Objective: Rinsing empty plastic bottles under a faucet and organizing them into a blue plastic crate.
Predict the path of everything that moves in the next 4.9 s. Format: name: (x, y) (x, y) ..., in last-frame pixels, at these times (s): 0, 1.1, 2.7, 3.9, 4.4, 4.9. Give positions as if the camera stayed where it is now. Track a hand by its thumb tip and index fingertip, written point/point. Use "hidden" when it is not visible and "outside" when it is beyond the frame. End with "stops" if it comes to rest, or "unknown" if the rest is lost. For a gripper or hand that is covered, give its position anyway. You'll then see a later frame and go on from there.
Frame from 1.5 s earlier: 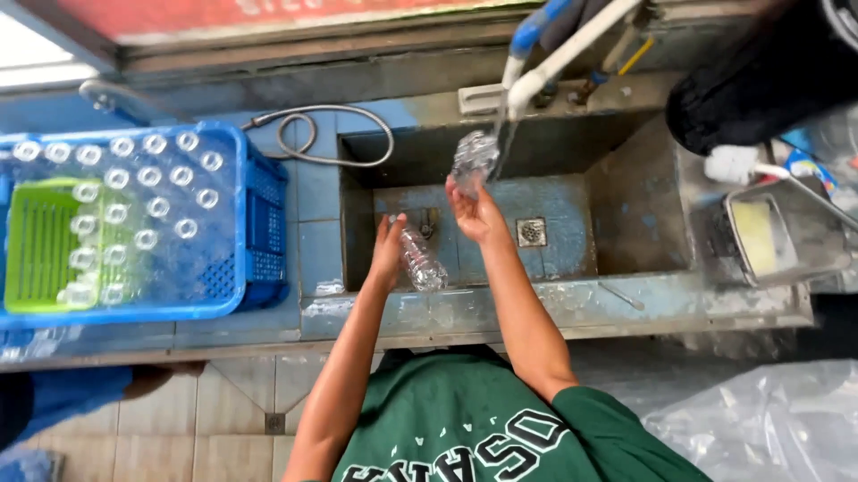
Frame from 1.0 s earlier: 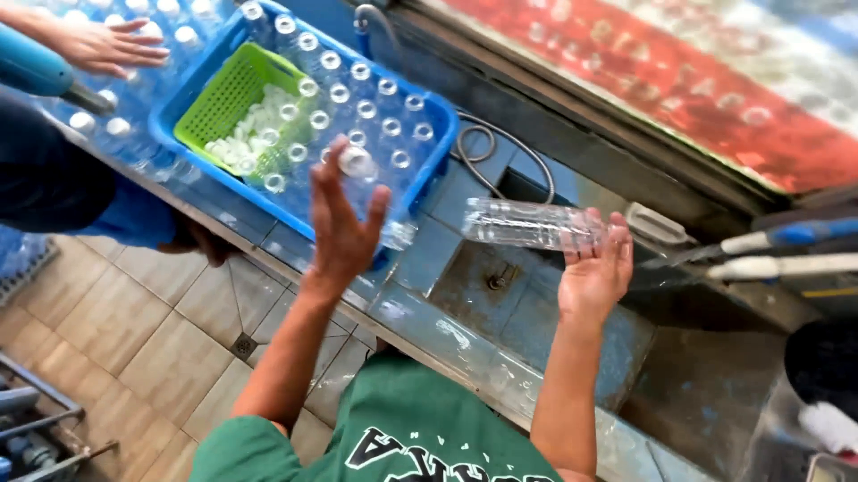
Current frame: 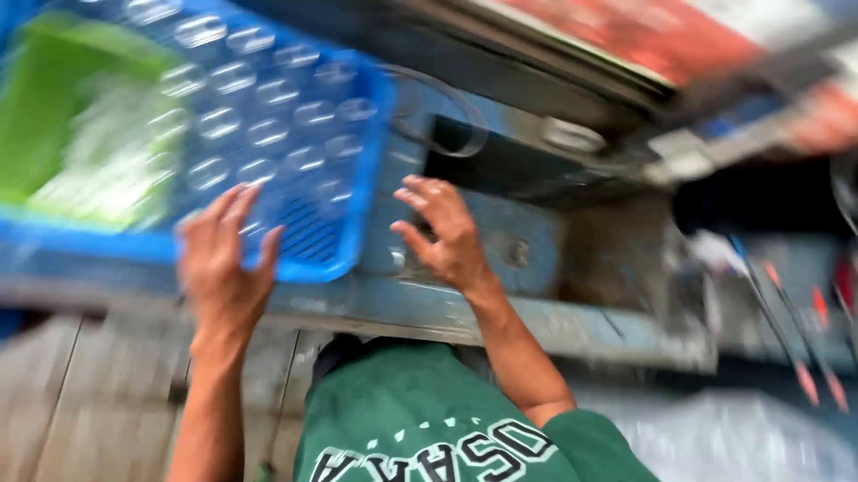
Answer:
clear plastic bottle: hidden outside (564, 209) (449, 225) (432, 249) (458, 276)
clear plastic bottle: hidden hidden outside (569, 216) (554, 258) (532, 255)
left hand: (275, 225)/(256, 190) outside (582, 212)/(569, 182) (460, 194)/(466, 206) (437, 218)/(448, 231) (455, 228)/(448, 219)
right hand: (397, 228)/(402, 195) outside outside (542, 227)/(567, 215) (563, 235)/(544, 259) (540, 237)/(527, 255)

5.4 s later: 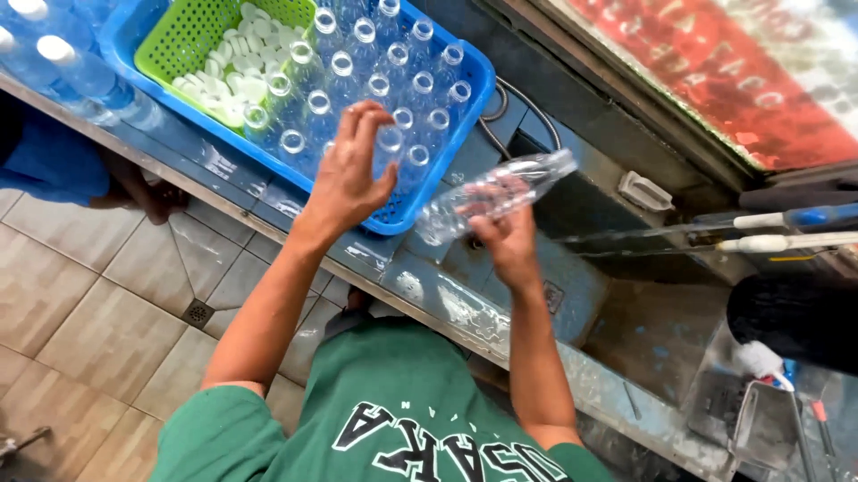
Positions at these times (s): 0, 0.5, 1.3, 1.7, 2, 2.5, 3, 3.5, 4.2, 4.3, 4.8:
clear plastic bottle: (496, 195) (406, 191) hidden hidden hidden hidden hidden hidden hidden hidden hidden
clear plastic bottle: hidden hidden hidden outside outside (710, 470) (641, 228) (617, 264) (601, 237) (589, 257) (573, 256)
clear plastic bottle: hidden hidden hidden hidden hidden hidden hidden hidden outside outside (652, 308)
left hand: (398, 171)/(398, 124) (371, 186)/(419, 134) (471, 219)/(495, 180) (583, 383)/(605, 372) (625, 431)/(640, 418) (725, 466)/(729, 434) (650, 244)/(646, 214) (651, 249)/(629, 233) (619, 238)/(618, 256) (615, 237)/(611, 256) (590, 233)/(582, 157)
right hand: (473, 223)/(500, 178) (386, 207)/(417, 170) outside outside outside outside outside outside outside outside (635, 297)/(663, 294)

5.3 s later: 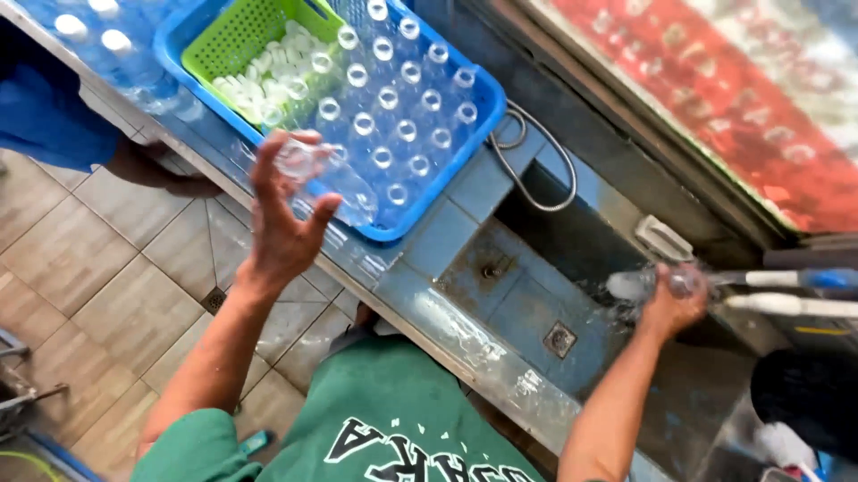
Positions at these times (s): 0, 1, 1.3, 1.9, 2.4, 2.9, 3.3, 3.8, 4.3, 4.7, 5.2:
clear plastic bottle: (326, 181) (281, 134) (285, 141) (281, 125) (268, 103) hidden hidden hidden hidden hidden hidden
clear plastic bottle: (653, 284) (601, 317) (598, 336) (536, 270) (299, 124) (282, 114) (304, 119) (328, 123) (317, 139) (288, 137) (283, 134)
left hand: (344, 199)/(280, 134) (303, 156)/(272, 103) (302, 160)/(299, 122) (312, 140)/(305, 113) (270, 163)/(263, 139) (303, 176)/(287, 147) (326, 168)/(296, 124) (306, 157)/(286, 110) (310, 164)/(296, 124) (288, 166)/(294, 122) (294, 126)/(302, 99)
right hand: (659, 265)/(685, 267) (607, 290)/(577, 282) (588, 295)/(554, 286) (600, 249)/(585, 234) (303, 134)/(336, 101) (291, 106)/(310, 71) (270, 121)/(297, 47) (349, 168)/(351, 154) (338, 165)/(333, 121) (279, 131)/(256, 103) (271, 144)/(270, 116)

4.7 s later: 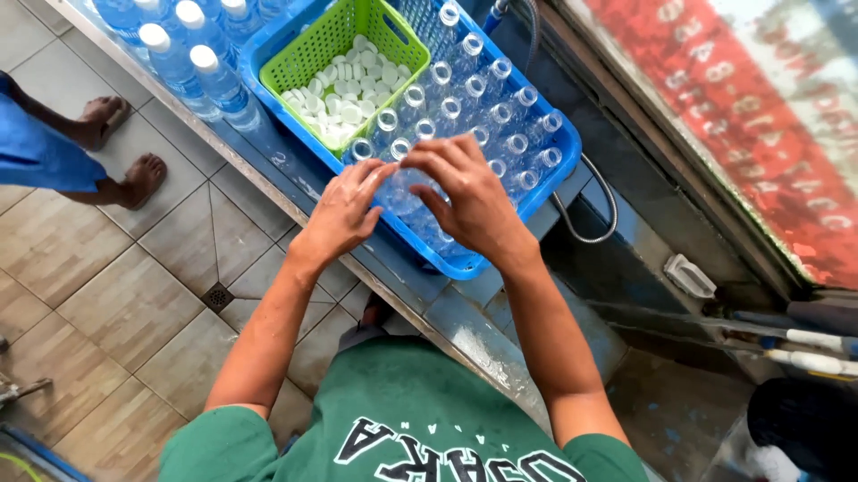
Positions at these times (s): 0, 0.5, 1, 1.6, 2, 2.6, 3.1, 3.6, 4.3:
clear plastic bottle: (405, 187) (391, 178) (396, 163) (398, 164) hidden hidden hidden hidden hidden
left hand: (381, 204)/(396, 163) (384, 160)/(400, 137) (393, 145)/(399, 142) (380, 154)/(383, 138) (407, 156)/(403, 145) (423, 155)/(438, 116) (598, 377)/(617, 370) (524, 365)/(536, 347) (445, 343)/(455, 325)
right hand: (411, 189)/(398, 163) (391, 195)/(396, 168) (388, 198)/(387, 170) (447, 257)/(446, 237) (566, 309)/(568, 295) (591, 335)/(594, 320) (656, 351)/(661, 348) (841, 361)/(813, 364) (584, 206)/(593, 188)

